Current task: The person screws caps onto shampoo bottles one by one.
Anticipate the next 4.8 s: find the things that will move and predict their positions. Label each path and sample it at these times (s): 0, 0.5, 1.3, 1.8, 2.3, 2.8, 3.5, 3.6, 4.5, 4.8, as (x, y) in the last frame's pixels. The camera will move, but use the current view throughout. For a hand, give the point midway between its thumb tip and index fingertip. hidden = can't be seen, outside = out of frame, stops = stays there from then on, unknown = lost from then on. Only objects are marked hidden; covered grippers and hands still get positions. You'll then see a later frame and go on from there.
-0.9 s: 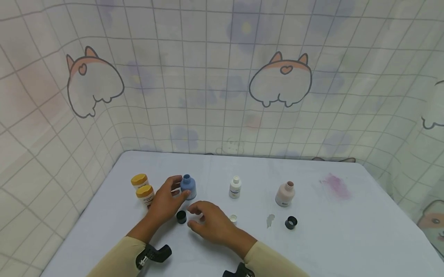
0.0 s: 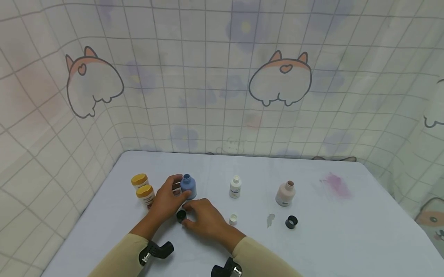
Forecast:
blue shampoo bottle: (188, 187) (188, 187) (189, 189) (193, 198) (198, 206) (205, 213) (213, 218) stops
black bottle cap: (181, 216) (182, 217) (195, 216) (207, 216) (217, 216) (226, 215) (231, 214) (232, 214) (228, 211) (225, 211)
left hand: (188, 181) (189, 182) (190, 185) (194, 194) (201, 202) (207, 209) (214, 215) stops
right hand: (184, 212) (184, 214) (195, 214) (207, 213) (216, 213) (227, 214) (232, 213) (232, 213) (229, 209) (226, 209)

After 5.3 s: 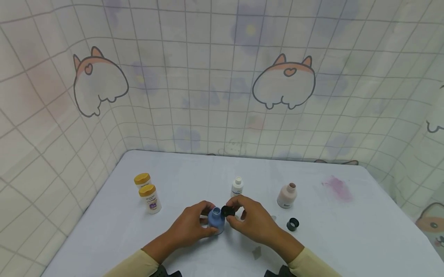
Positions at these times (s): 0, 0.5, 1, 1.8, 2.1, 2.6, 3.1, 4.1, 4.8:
black bottle cap: (226, 211) (226, 209) (221, 209) (217, 210) stops
right hand: (227, 209) (224, 207) (218, 205) (213, 208) stops

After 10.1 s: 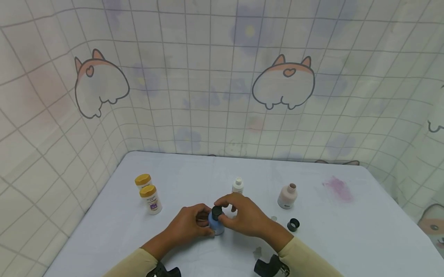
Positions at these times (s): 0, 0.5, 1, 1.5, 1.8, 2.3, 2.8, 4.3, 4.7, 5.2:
blue shampoo bottle: (216, 222) (216, 221) (216, 222) (216, 222) (216, 222) (216, 221) (217, 221) (203, 208) (200, 202) (197, 196)
black bottle cap: (217, 212) (217, 211) (217, 211) (217, 211) (217, 211) (217, 211) (217, 211) (202, 197) (199, 191) (196, 185)
left hand: (214, 221) (214, 221) (215, 220) (215, 220) (215, 220) (215, 220) (215, 219) (202, 205) (200, 200) (196, 194)
right hand: (217, 209) (215, 209) (217, 208) (217, 208) (217, 208) (216, 208) (220, 207) (239, 210) stops

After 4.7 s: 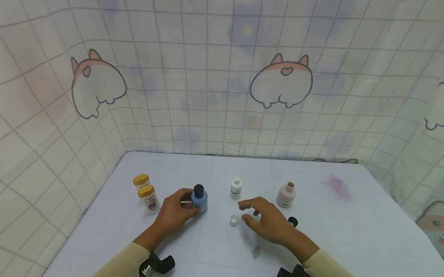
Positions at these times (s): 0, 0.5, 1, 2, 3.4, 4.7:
blue shampoo bottle: (200, 201) (196, 195) (194, 191) (191, 188) stops
black bottle cap: (198, 190) (196, 185) (193, 181) (190, 179) stops
left hand: (199, 199) (196, 193) (194, 190) (190, 188) (194, 194) (224, 190)

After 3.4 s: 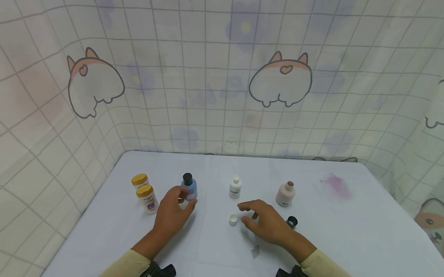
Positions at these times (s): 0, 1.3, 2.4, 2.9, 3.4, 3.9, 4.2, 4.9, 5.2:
small white bottle: (235, 188) (235, 188) (235, 188) (236, 186) (234, 187) (232, 192) (231, 197) (227, 207) (228, 212)
small white bottle cap: (233, 219) (233, 219) (233, 219) (233, 219) (235, 219) (241, 216) (244, 215) (248, 216) (249, 215)
left hand: (193, 194) (224, 189) (233, 185) (235, 184) (233, 185) (231, 190) (230, 195) (227, 204) (228, 208)
right hand: (239, 211) (234, 214) (231, 216) (231, 215) (233, 216) (238, 213) (241, 212) (245, 212) (245, 212)

